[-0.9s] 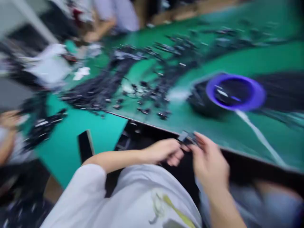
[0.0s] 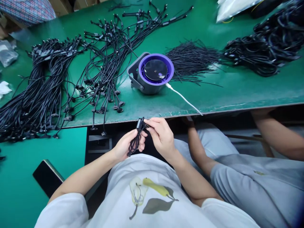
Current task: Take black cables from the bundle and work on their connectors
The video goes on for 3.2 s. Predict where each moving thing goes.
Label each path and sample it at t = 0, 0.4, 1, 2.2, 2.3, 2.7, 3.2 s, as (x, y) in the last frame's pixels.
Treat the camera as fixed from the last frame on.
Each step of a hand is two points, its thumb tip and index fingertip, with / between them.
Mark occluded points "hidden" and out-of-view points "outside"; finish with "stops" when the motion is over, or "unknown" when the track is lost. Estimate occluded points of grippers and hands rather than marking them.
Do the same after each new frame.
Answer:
black cable with connectors: (137, 136) (136, 136) (147, 130) (149, 143) (149, 142) (152, 140) (149, 130)
left hand: (138, 129)/(146, 135) (140, 130)/(144, 137) (147, 135)/(143, 137) (154, 144)/(148, 150) (152, 144)/(147, 151) (152, 142)/(144, 149) (149, 139)/(143, 147)
right hand: (151, 128)/(144, 120) (149, 133)/(142, 126) (148, 135)/(149, 128) (148, 131)/(145, 126) (149, 131)/(146, 126) (155, 131)/(152, 127) (149, 138)/(145, 129)

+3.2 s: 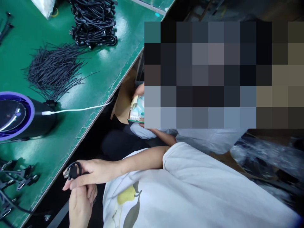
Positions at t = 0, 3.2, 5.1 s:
left hand: (81, 179)/(88, 187) outside outside
right hand: (68, 189)/(66, 179) (53, 34)/(53, 23) unknown

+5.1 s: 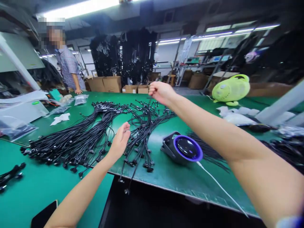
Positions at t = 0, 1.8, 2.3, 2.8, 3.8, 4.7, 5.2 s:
black cable with connectors: (139, 111) hidden (166, 193) outside outside outside outside
right hand: (148, 86)/(151, 87) outside outside outside outside/(178, 223) outside (206, 225)/outside

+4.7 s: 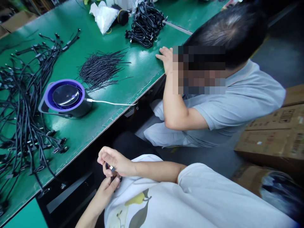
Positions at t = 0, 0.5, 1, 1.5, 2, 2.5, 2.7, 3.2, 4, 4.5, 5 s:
black cable with connectors: (113, 174) (119, 186) (110, 187) (111, 179) (111, 174) (109, 171) (102, 170) (100, 169) (90, 165) hidden hidden
black twist tie: hidden hidden hidden hidden hidden hidden hidden (111, 71) (90, 172) hidden hidden
left hand: (119, 176)/(119, 184) (113, 178)/(121, 180) (109, 173)/(119, 182) (103, 172)/(108, 184) (112, 174)/(115, 184) (105, 171)/(108, 185) (100, 171)/(108, 179) (98, 170)/(105, 179) (87, 173)/(94, 162) (108, 177)/(107, 183) (108, 174)/(110, 164)
right hand: (103, 153)/(101, 162) (89, 161)/(94, 170) (89, 158)/(97, 165) (104, 174)/(100, 172) (113, 175)/(116, 171) (112, 84)/(112, 76) (117, 78)/(118, 76) (110, 74)/(110, 75) (95, 171)/(93, 173) (107, 179)/(103, 180) (107, 169)/(108, 171)

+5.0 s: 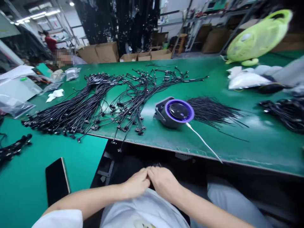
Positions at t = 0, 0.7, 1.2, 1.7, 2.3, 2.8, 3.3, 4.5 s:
black cable with connectors: hidden (147, 182) (153, 177) (155, 178) (151, 161) (216, 139) (289, 115) hidden
black twist tie: hidden (149, 178) (154, 176) (157, 181) hidden hidden hidden hidden
left hand: (151, 182)/(156, 177) (152, 165)/(153, 176) (157, 177)/(150, 184) (161, 182)/(159, 176) (152, 166)/(153, 168) (153, 185)/(160, 180) unknown
right hand: (154, 177)/(151, 179) (154, 183)/(153, 185) (156, 177)/(155, 178) (157, 183)/(158, 189) (161, 173)/(159, 164) unknown

